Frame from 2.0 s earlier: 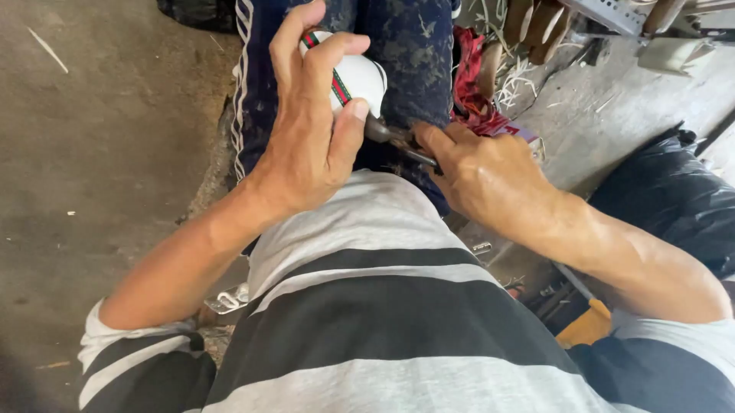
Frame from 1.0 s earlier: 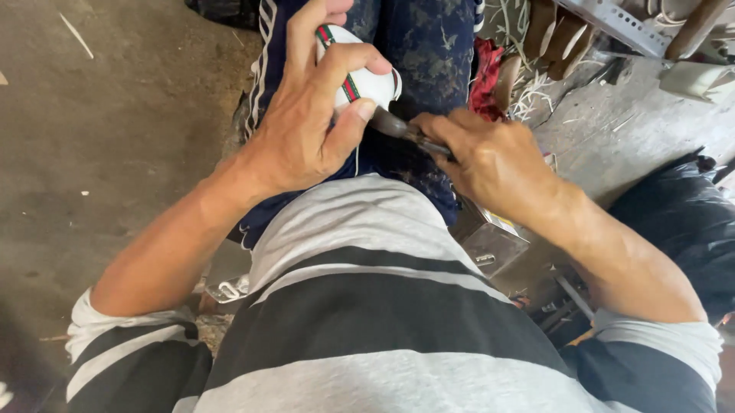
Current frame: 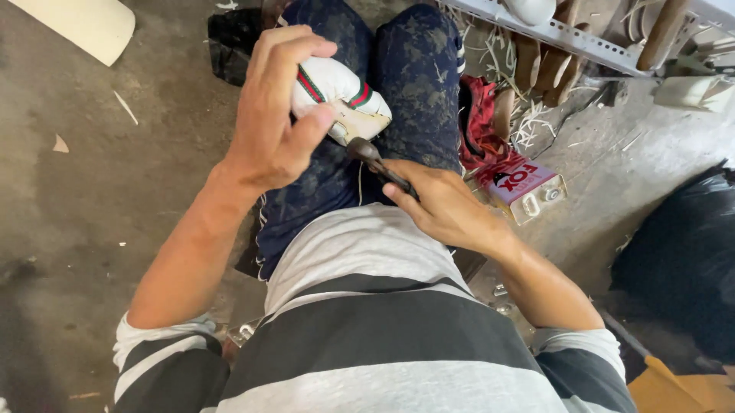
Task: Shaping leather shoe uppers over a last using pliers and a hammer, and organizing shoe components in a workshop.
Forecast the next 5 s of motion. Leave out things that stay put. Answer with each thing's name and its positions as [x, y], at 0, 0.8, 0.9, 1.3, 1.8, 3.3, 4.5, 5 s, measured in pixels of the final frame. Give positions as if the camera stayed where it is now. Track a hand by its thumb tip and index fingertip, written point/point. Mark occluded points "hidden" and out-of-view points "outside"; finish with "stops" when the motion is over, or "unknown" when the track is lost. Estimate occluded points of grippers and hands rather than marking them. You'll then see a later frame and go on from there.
white leather shoe with red-green stripes on a wooden last: [339, 98] [358, 117] [350, 106] [333, 90] [340, 99] [358, 106] [338, 108] [338, 111]
dark metal lasting pliers: [379, 166] [412, 157] [401, 144] [373, 132] [378, 155] [376, 149] [370, 156] [366, 158]
left hand: [328, 107]/[330, 49] [321, 24]/[369, 31] [311, 10]/[363, 26] outside/[342, 12] [283, 16]/[325, 29] [342, 108]/[345, 77] [319, 129]/[319, 94] [323, 133]/[322, 96]
right hand: [388, 189]/[376, 167] [425, 194]/[424, 189] [419, 187]/[410, 172] [388, 168]/[388, 160] [386, 182]/[387, 174] [375, 162]/[376, 149] [383, 178]/[372, 156] [394, 165]/[386, 147]

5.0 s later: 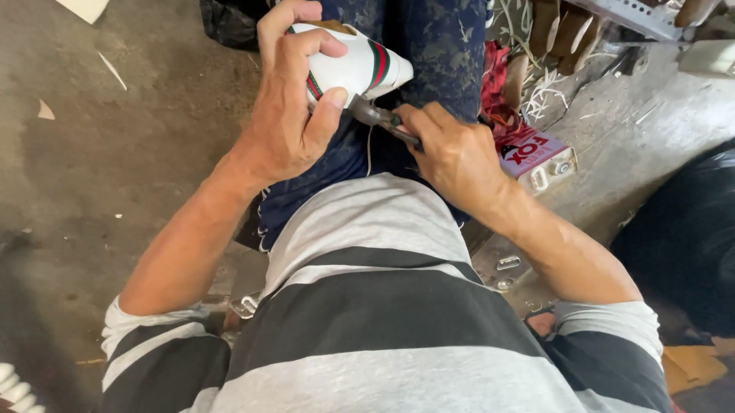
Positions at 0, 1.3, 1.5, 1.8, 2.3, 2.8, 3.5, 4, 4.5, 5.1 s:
white leather shoe with red-green stripes on a wooden last: [354, 64] [350, 69] [342, 70] [345, 71] [341, 61] [356, 65] [365, 76] [351, 65] [389, 58] [376, 56]
dark metal lasting pliers: [385, 120] [364, 124] [361, 116] [351, 132] [425, 185] [440, 180] stops
cobbler's hammer with wooden handle: [695, 11] [695, 11] [695, 11] [695, 11] [695, 11] outside [429, 77] [468, 49] [497, 43] [461, 78]
left hand: [337, 90]/[336, 47] [340, 94]/[338, 43] [321, 86]/[312, 40] [324, 92]/[315, 43] [336, 86]/[327, 28] [360, 85]/[354, 31] [371, 73]/outside [350, 82]/outside [333, 42]/[335, 5] [289, 38]/[348, 13]
right hand: [409, 132]/[401, 111] [370, 142]/[387, 143] [367, 134]/[358, 109] [350, 153]/[358, 149] [443, 199]/[435, 142] outside [429, 94]/[433, 59] [474, 54]/[461, 82] [476, 68]/[470, 58] [440, 89]/[422, 96]

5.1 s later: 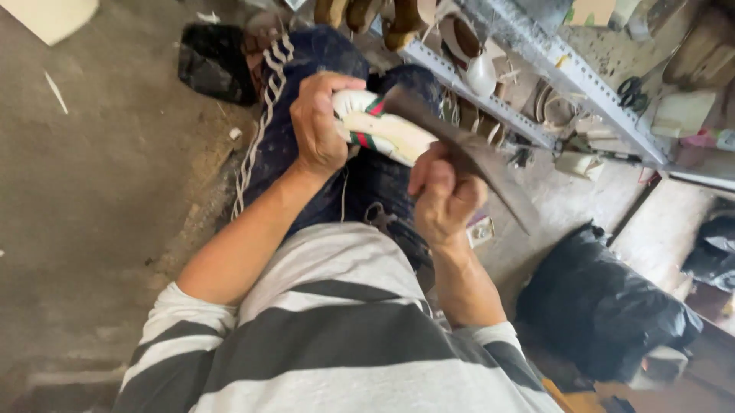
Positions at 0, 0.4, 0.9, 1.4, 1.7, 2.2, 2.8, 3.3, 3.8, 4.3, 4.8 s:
white leather shoe with red-green stripes on a wooden last: [381, 127] [375, 133] [364, 178] [393, 155] [400, 129] [401, 132] [404, 112] [387, 132] [412, 135] [418, 123] [393, 116]
dark metal lasting pliers: [396, 228] [396, 228] [396, 228] [396, 228] [408, 223] [407, 162] [408, 140] [388, 176] [400, 231] stops
cobbler's hammer with wooden handle: [463, 155] [408, 151] [592, 92] [612, 81] [612, 81] [612, 81] [612, 81] [612, 81] [598, 71] [578, 151] [497, 141]
left hand: [320, 103]/[360, 92] [318, 108]/[349, 76] [377, 114]/[404, 101] [407, 164]/[408, 113] [402, 146]/[420, 103] [384, 134]/[408, 95] [393, 117]/[413, 89] [397, 140]/[400, 112] [429, 162]/[428, 98] [436, 149]/[427, 69] [412, 146]/[396, 48]
right hand: [434, 159]/[415, 162] [438, 154]/[443, 139] [583, 92]/[589, 89] [466, 179]/[469, 173] [420, 229]/[412, 221] [422, 190]/[404, 156] [419, 160]/[422, 141] [390, 193]/[391, 192] [583, 82]/[602, 77] [549, 156]/[530, 164] [468, 152]/[466, 151]

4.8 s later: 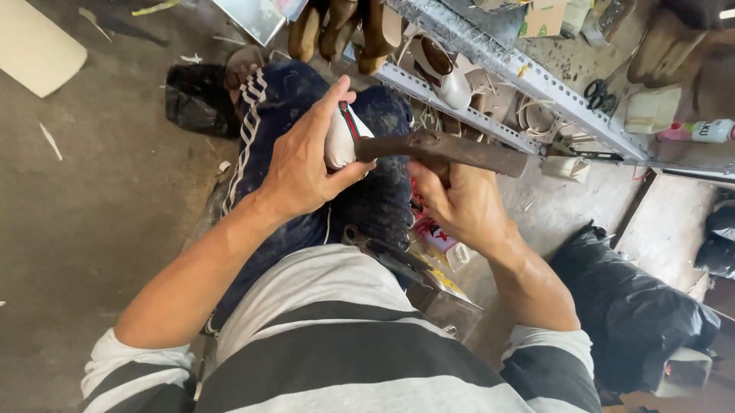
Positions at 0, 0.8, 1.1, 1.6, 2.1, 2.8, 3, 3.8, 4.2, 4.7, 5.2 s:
white leather shoe with red-green stripes on a wooden last: [347, 138] [352, 163] [348, 157] [339, 156] [338, 154] [327, 161] [317, 152] [329, 188] [329, 190] [327, 188] [325, 198]
cobbler's hammer with wooden handle: [436, 153] [401, 159] [413, 162] [367, 152] [420, 156] [352, 151] [339, 164] [457, 195] [441, 185] [424, 183] [395, 184]
left hand: [371, 164]/[339, 76] [317, 135]/[319, 112] [286, 143]/[322, 116] [270, 132]/[317, 124] [271, 127]/[318, 120] [266, 130]/[315, 121] [264, 129]/[315, 122] [337, 76]/[380, 111] stops
right hand: [422, 164]/[422, 164] [396, 156]/[386, 169] [428, 168]/[400, 182] [366, 169]/[366, 172] [396, 162]/[385, 166] [347, 155]/[356, 173] [356, 165]/[362, 169] [418, 192]/[411, 184] [412, 187]/[402, 189] [405, 183]/[402, 185] [386, 181]/[388, 177]

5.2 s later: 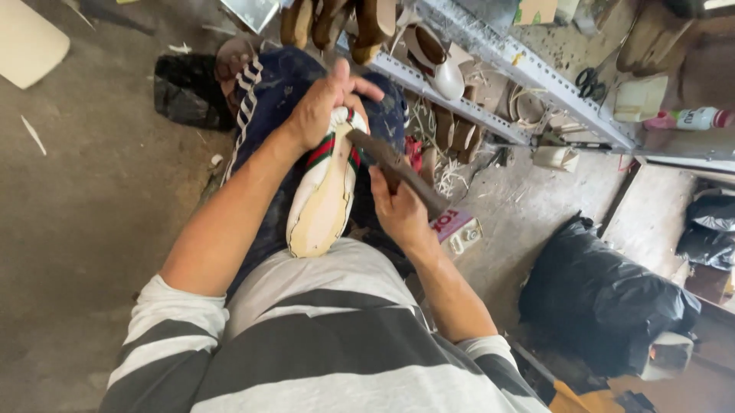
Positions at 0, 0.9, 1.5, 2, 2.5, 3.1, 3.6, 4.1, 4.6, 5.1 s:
white leather shoe with red-green stripes on a wooden last: [325, 186] [330, 188] [337, 140] [335, 131] [349, 179] [344, 142] [322, 115] [357, 138] [359, 133] [352, 147]
cobbler's hammer with wooden handle: [396, 170] [420, 184] [463, 180] [442, 165] [489, 154] [522, 217] [495, 159] [474, 163] [460, 157] [430, 149]
left hand: [337, 57]/[380, 99] [351, 119]/[357, 83] [364, 170]/[363, 101] [363, 149]/[346, 93] [370, 210]/[367, 140] [355, 170]/[353, 114] [352, 179]/[298, 95] [351, 174]/[342, 114] [360, 161]/[344, 122] [357, 176]/[354, 144]
right hand: [386, 169]/[387, 164] [403, 197]/[407, 189] [450, 188]/[443, 178] [422, 167]/[429, 160] [475, 162]/[459, 162] [498, 217]/[467, 216] [478, 165]/[454, 187] [457, 168]/[453, 178] [440, 161]/[430, 176] [414, 154]/[421, 145]

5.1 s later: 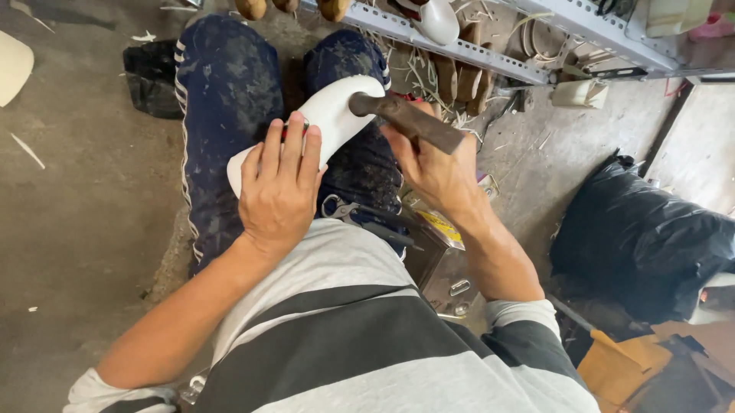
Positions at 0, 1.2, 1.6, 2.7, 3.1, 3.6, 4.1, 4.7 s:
white leather shoe with red-green stripes on a wooden last: [312, 131] [321, 114] [313, 114] [291, 110] [285, 112] [293, 109] [302, 109] [311, 130]
cobbler's hammer with wooden handle: [404, 119] [392, 127] [386, 147] [381, 134] [431, 104] [459, 91] [462, 88] [470, 129]
left hand: [323, 163]/[314, 127] [318, 133]/[290, 103] [293, 104]/[277, 96] [335, 125]/[325, 87] [343, 121]/[326, 84] [345, 120]/[334, 84] [348, 120]/[338, 82] [344, 170]/[319, 99]
right hand: [385, 129]/[394, 116] [371, 136]/[389, 158] [366, 155]/[382, 149] [367, 139]/[374, 120] [402, 116]/[404, 105] [415, 102]/[422, 138] [435, 96]/[425, 125] [446, 135]/[437, 181]

